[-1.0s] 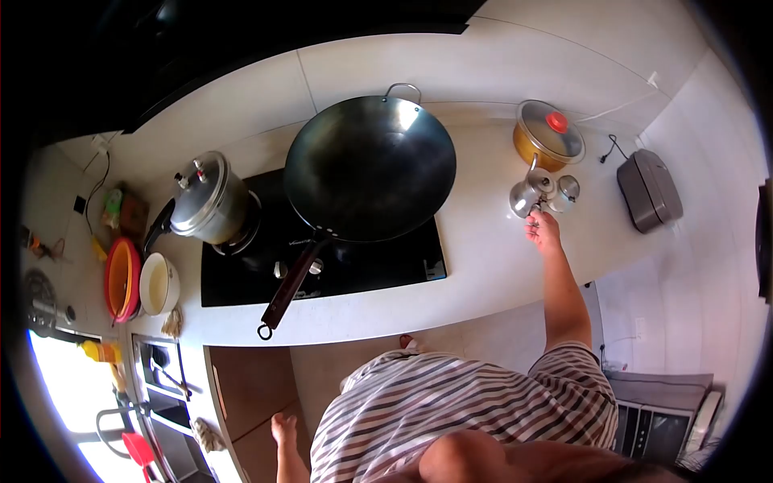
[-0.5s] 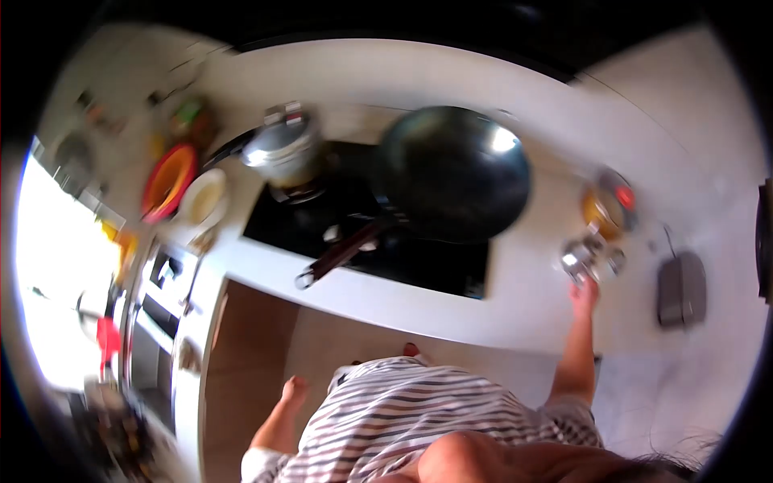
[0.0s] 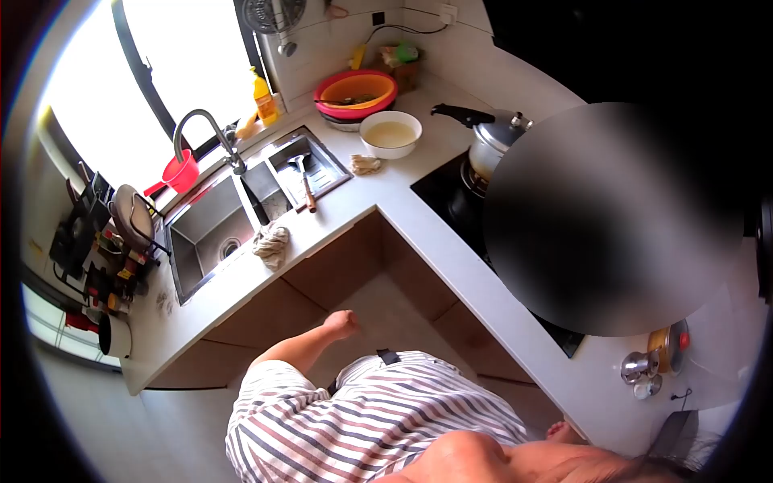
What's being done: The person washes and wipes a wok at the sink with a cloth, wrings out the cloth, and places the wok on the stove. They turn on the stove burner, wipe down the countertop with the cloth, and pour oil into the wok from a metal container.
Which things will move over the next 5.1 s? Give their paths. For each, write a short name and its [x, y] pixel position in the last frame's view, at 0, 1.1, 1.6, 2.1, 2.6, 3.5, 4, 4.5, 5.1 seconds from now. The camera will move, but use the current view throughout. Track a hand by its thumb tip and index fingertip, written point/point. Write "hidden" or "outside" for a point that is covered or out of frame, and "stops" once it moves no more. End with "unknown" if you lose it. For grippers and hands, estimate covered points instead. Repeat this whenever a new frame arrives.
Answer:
stainless steel oil pot with spout: [636, 367] [636, 367] [636, 367] [636, 367] [636, 367] [636, 367] [639, 365] [655, 359] [646, 305]
crumpled beige wiping cloth: [271, 245] [245, 261] [176, 314] [275, 241] [274, 242] [299, 273] [317, 293] [355, 314] [364, 301]
left hand: [359, 329]/[353, 325] [249, 278]/[247, 262] [185, 306]/[177, 298] [284, 253]/[282, 242] [291, 247]/[288, 237] [306, 249]/[303, 242] [340, 288]/[334, 281] [373, 311]/[369, 312] [382, 299]/[379, 295]
right hand: [565, 422]/[563, 425] [457, 392]/[456, 394] [446, 386]/[445, 389] [441, 405]/[438, 407] [435, 427]/[431, 431] [597, 400]/[596, 403] [637, 372]/[632, 376] [663, 370]/[657, 376] [669, 297]/[668, 311]

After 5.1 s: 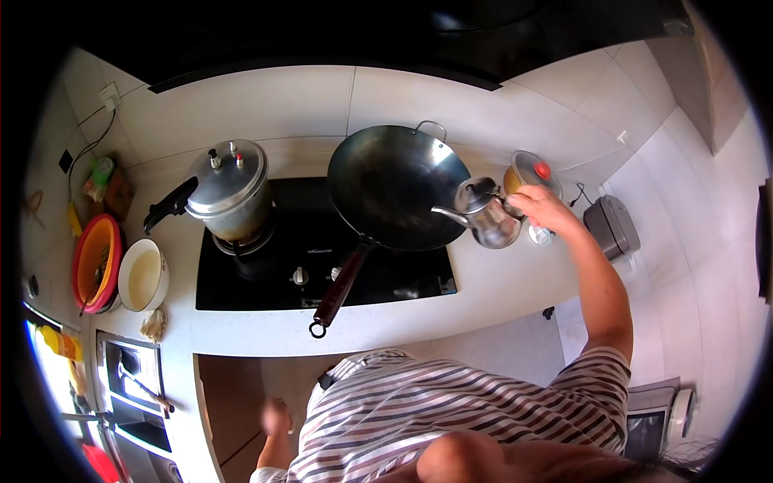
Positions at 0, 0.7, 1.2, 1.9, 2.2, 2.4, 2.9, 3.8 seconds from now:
stainless steel oil pot with spout: [489, 214] [440, 160] [496, 222] [477, 201] [494, 224] [500, 254] [501, 334] [512, 234]
crumpled beige wiping cloth: [277, 415] [284, 425] [278, 405] [281, 410] [287, 405] [365, 340] [461, 306] [325, 370]
left hand: [283, 404]/[277, 403] [285, 411]/[286, 414] [280, 396]/[279, 399] [284, 402]/[279, 399] [294, 389]/[293, 381] [363, 340]/[364, 323] [463, 292]/[462, 288] [309, 352]/[308, 351]
right hand: [512, 195]/[520, 206] [448, 146]/[458, 157] [515, 201]/[525, 213] [521, 207]/[519, 225] [536, 235]/[534, 251] [542, 267]/[540, 283] [534, 337]/[537, 346] [527, 242]/[523, 252]

